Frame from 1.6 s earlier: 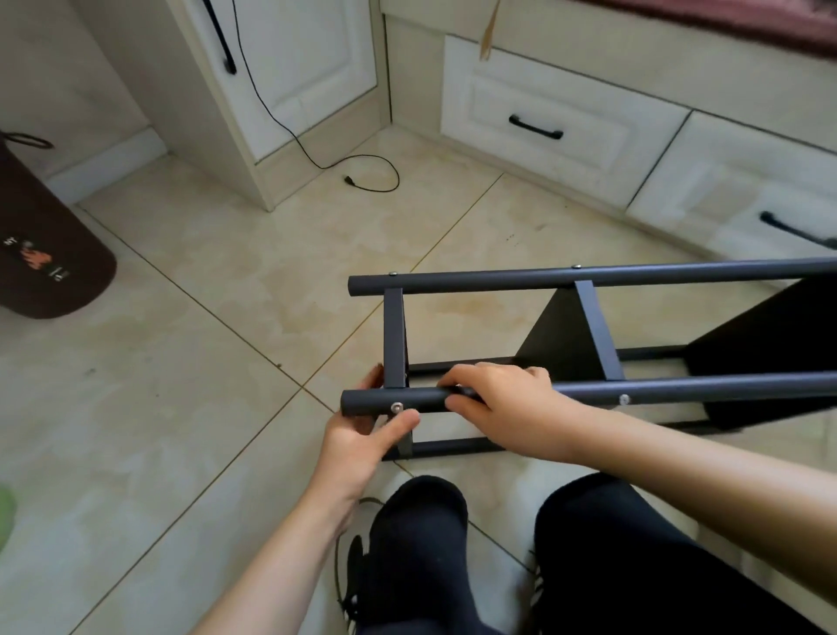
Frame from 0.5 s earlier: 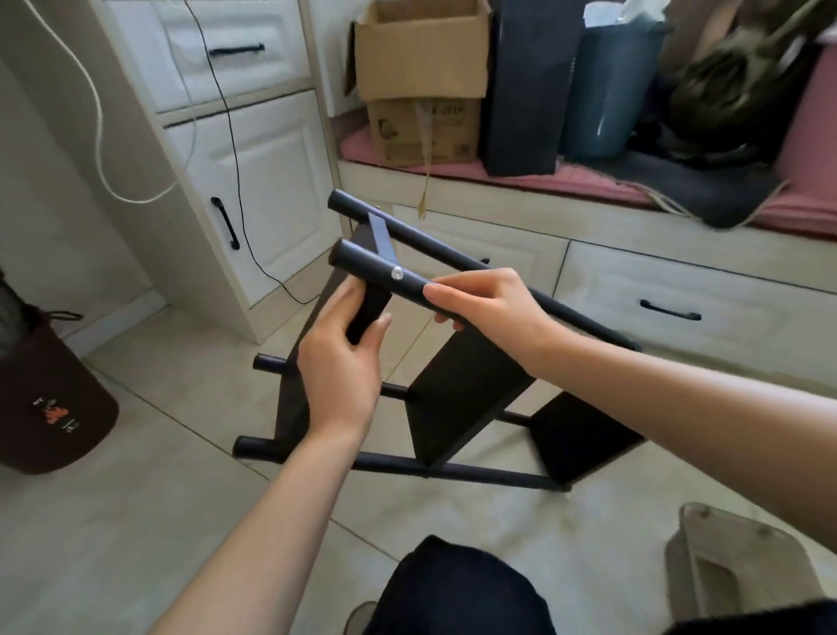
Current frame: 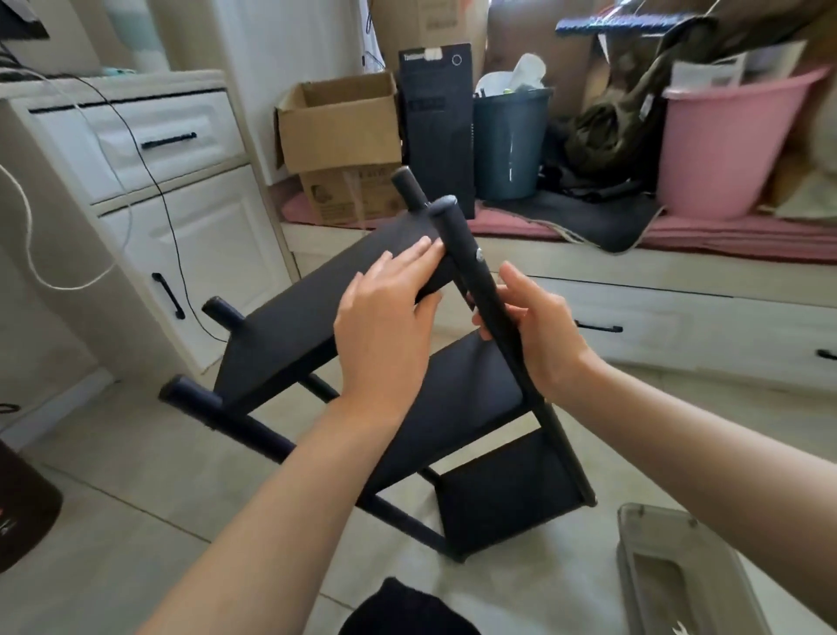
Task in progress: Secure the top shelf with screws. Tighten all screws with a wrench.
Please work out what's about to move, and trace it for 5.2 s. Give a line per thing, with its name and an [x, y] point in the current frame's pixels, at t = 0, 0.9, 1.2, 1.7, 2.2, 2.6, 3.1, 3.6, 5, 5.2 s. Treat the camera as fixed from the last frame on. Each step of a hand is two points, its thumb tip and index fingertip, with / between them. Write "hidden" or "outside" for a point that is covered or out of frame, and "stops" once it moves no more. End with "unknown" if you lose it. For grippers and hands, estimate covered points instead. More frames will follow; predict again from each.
black three-tier shelf rack: [438, 399] [550, 429] [556, 434] [558, 434] [578, 426] [675, 462] [700, 463] [695, 438] [690, 450] [688, 458]
small silver wrench: [680, 628] [680, 628] [680, 628] [680, 628] [680, 628] [680, 628] [680, 628] hidden [672, 575] [693, 536]
left hand: [436, 291]/[433, 232] [483, 350]/[513, 303] [434, 324]/[393, 242] [447, 358]/[453, 352] [508, 367]/[508, 360] [666, 412]/[655, 417] [676, 432]/[681, 434] [668, 452]/[665, 454] [670, 479]/[665, 462] [668, 481]/[673, 464]
right hand: [502, 265]/[469, 301] [697, 350]/[670, 357] [713, 359]/[670, 368] [667, 401]/[679, 365] [687, 381]/[708, 315] [751, 491]/[751, 461] [738, 613]/[746, 626] [703, 628]/[693, 622] [680, 571]/[683, 582] [707, 536]/[716, 560]

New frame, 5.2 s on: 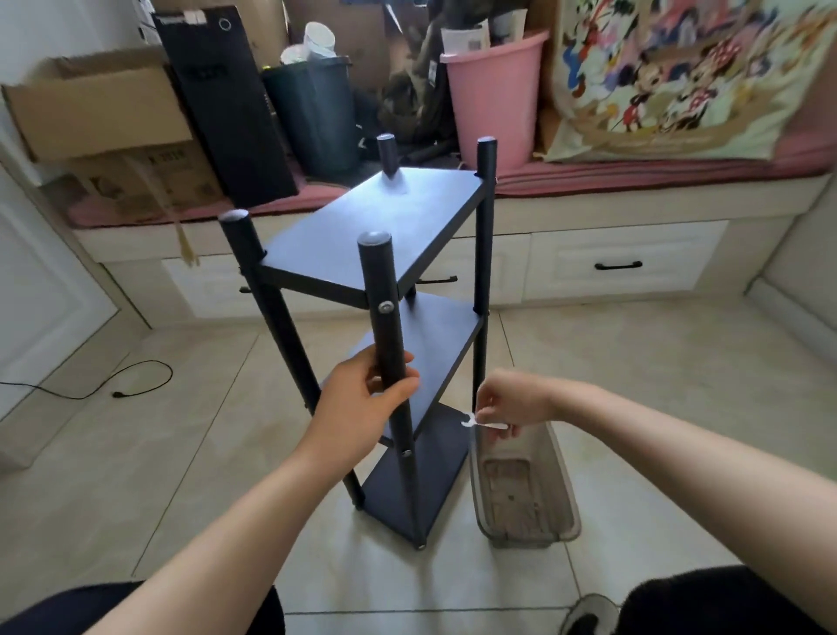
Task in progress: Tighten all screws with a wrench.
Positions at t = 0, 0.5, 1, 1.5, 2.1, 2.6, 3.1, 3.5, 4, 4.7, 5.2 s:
black three-tier shelf rack: [425, 351] [396, 361] [363, 344] [356, 370] [381, 381] [446, 360] [421, 339] [382, 346] [355, 351] stops
small silver wrench: [485, 423] [430, 340] [413, 282] [403, 322] [423, 324] [476, 328] [457, 266] [374, 234] [343, 213] stops
left hand: [414, 375]/[414, 359] [409, 374]/[407, 361] [332, 299]/[339, 281] [353, 314]/[345, 279] [391, 320]/[389, 282] [459, 297]/[454, 255] [398, 296]/[401, 271] [344, 282]/[353, 268] [328, 278]/[312, 243] [313, 279]/[305, 237] [317, 280]/[306, 239]
right hand: [481, 417]/[487, 432] [457, 346]/[439, 350] [421, 298]/[420, 305] [419, 332]/[418, 344] [440, 333]/[440, 342] [482, 332]/[482, 345] [465, 284]/[457, 295] [386, 252]/[377, 273] [357, 229]/[344, 243] [344, 220]/[326, 216] [342, 228]/[335, 224]

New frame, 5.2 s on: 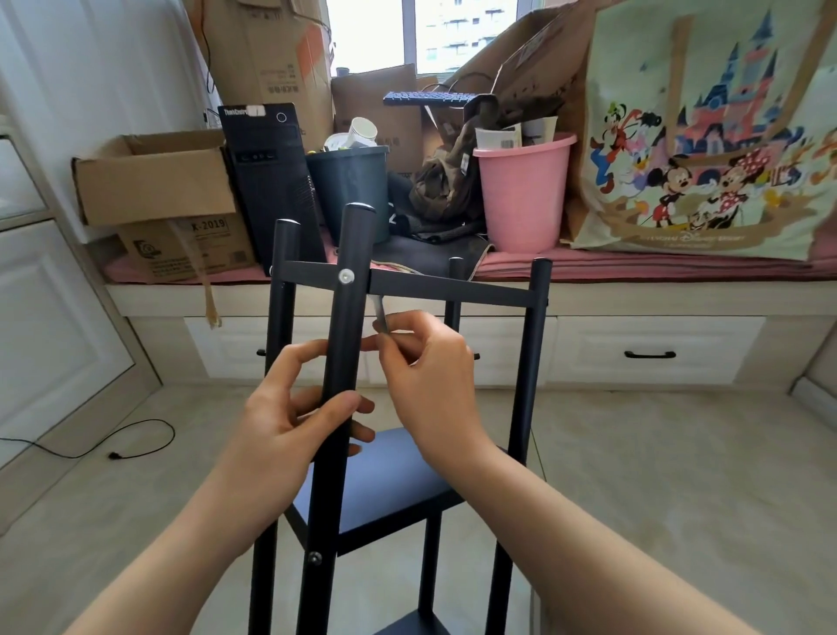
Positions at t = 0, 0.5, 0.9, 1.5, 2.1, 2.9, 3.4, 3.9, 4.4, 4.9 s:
black three-tier shelf rack: [386, 478] [383, 481] [389, 485] [371, 486] [378, 493] [378, 487] [406, 498] [397, 499] [393, 493] [387, 487]
small silver wrench: [381, 314] [370, 314] [376, 313] [369, 315] [369, 316] [360, 312] [395, 321] [381, 317] [379, 321] [377, 326]
left hand: [353, 395]/[345, 345] [349, 397]/[343, 346] [357, 403]/[354, 353] [338, 402]/[332, 351] [344, 407]/[335, 346] [336, 406]/[332, 346] [366, 418]/[356, 354] [365, 417]/[359, 352] [352, 418]/[352, 353] [323, 405]/[323, 345]
right hand: [382, 330]/[376, 327] [370, 329]/[360, 315] [368, 320]/[366, 310] [367, 331]/[354, 334] [361, 330]/[355, 329] [357, 324]/[349, 334] [395, 336]/[382, 346] [377, 328]/[366, 333] [351, 323]/[347, 324] [381, 343]/[371, 345]

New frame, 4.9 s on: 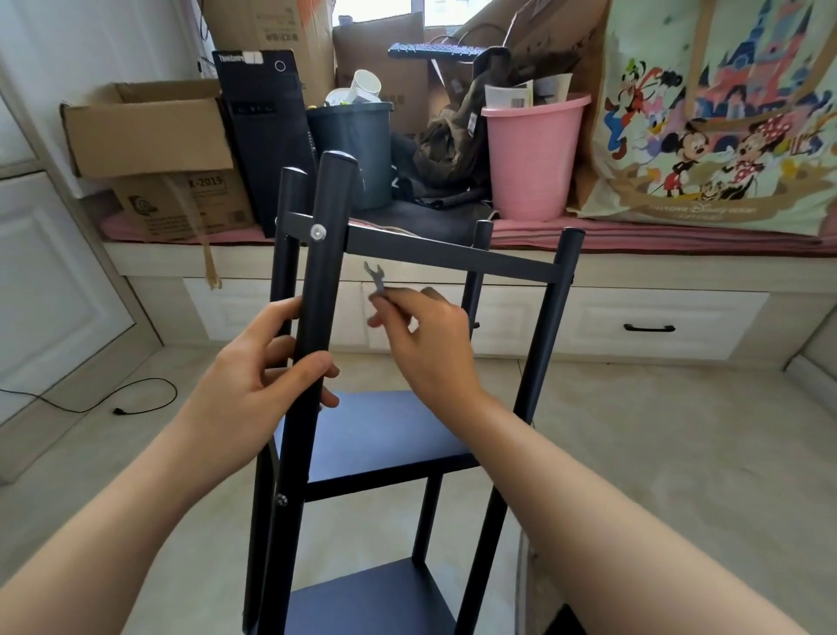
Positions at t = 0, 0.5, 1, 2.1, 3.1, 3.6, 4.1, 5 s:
black three-tier shelf rack: [386, 435] [381, 434] [379, 431] [354, 446] [346, 436] [386, 455] [387, 451] [376, 449]
small silver wrench: [378, 281] [538, 306] [518, 320] [451, 340] [370, 271] [444, 262] [409, 285] [378, 261]
left hand: [323, 354]/[324, 296] [314, 349]/[295, 273] [299, 370]/[280, 271] [232, 381]/[209, 308] [426, 406]/[422, 414] [395, 391]/[398, 412] [358, 380]/[357, 353] [343, 384]/[331, 357]
right hand: [382, 299]/[372, 301] [533, 324]/[524, 333] [512, 334]/[503, 349] [450, 365]/[438, 376] [366, 298]/[350, 307] [436, 290]/[416, 306] [408, 304]/[389, 316] [376, 276]/[366, 285]

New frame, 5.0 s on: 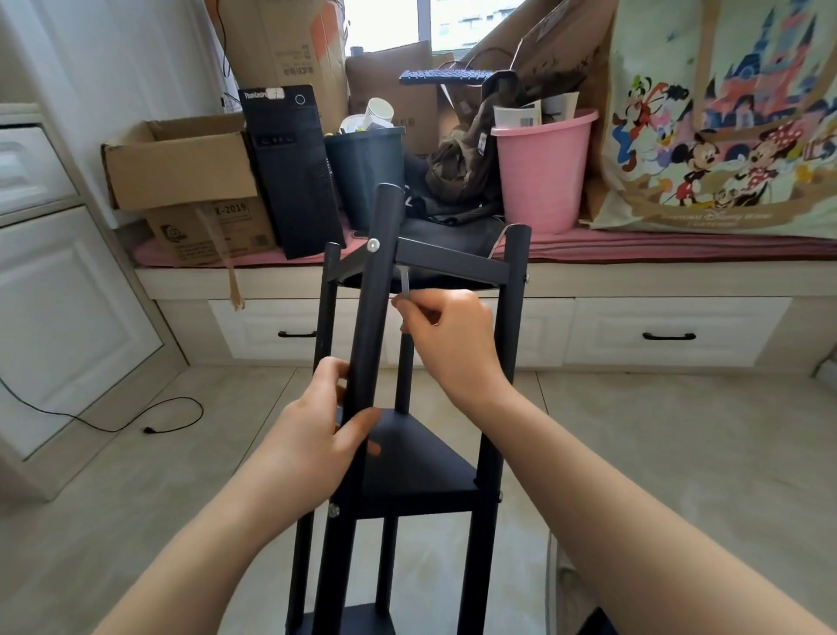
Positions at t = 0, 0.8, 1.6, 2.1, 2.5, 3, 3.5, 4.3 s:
black three-tier shelf rack: [408, 461] [398, 461] [406, 471] [414, 475] stops
small silver wrench: [404, 281] [380, 281] [400, 284] [404, 280] [406, 278] [405, 288] [412, 283] hidden
left hand: [375, 399]/[363, 373] [364, 411]/[357, 378] [373, 414]/[363, 379] [385, 420]/[378, 384] [381, 419]/[374, 385] [374, 415]/[366, 381] [385, 417]/[378, 387] [382, 429]/[380, 391]
right hand: [403, 296]/[393, 305] [379, 293]/[367, 300] [399, 294]/[388, 300] [396, 284]/[389, 304] [401, 286]/[392, 298] [401, 303]/[407, 341] [408, 291]/[401, 323] [393, 280]/[380, 296]

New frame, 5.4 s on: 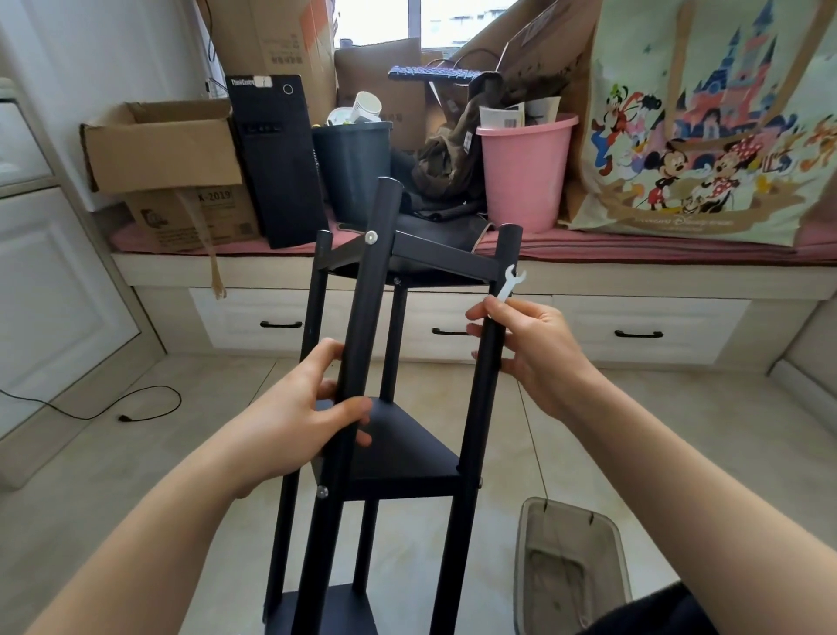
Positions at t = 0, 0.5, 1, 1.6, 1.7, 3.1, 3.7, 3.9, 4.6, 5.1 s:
black three-tier shelf rack: [395, 448] [394, 427] [397, 428] [410, 423] [415, 423] [400, 423] [404, 426] [405, 427] [401, 435] [396, 438]
small silver wrench: [507, 287] [499, 263] [476, 261] [469, 240] [479, 239] [441, 279] [396, 270] [388, 273] [380, 271] hidden
left hand: [369, 396]/[363, 356] [342, 382]/[340, 353] [326, 343]/[320, 311] [418, 377]/[412, 400] [422, 378]/[413, 405] [369, 406]/[368, 345] [371, 418]/[372, 350] [372, 418]/[371, 347] [371, 425]/[372, 362] [367, 426]/[371, 366]
right hand: [482, 297]/[467, 320] [467, 278]/[450, 297] [442, 279]/[426, 296] [443, 262]/[423, 281] [454, 256]/[437, 280] [429, 302]/[410, 320] [399, 279]/[387, 298] [397, 288]/[377, 298] [371, 282]/[370, 284] [371, 283]/[365, 284]

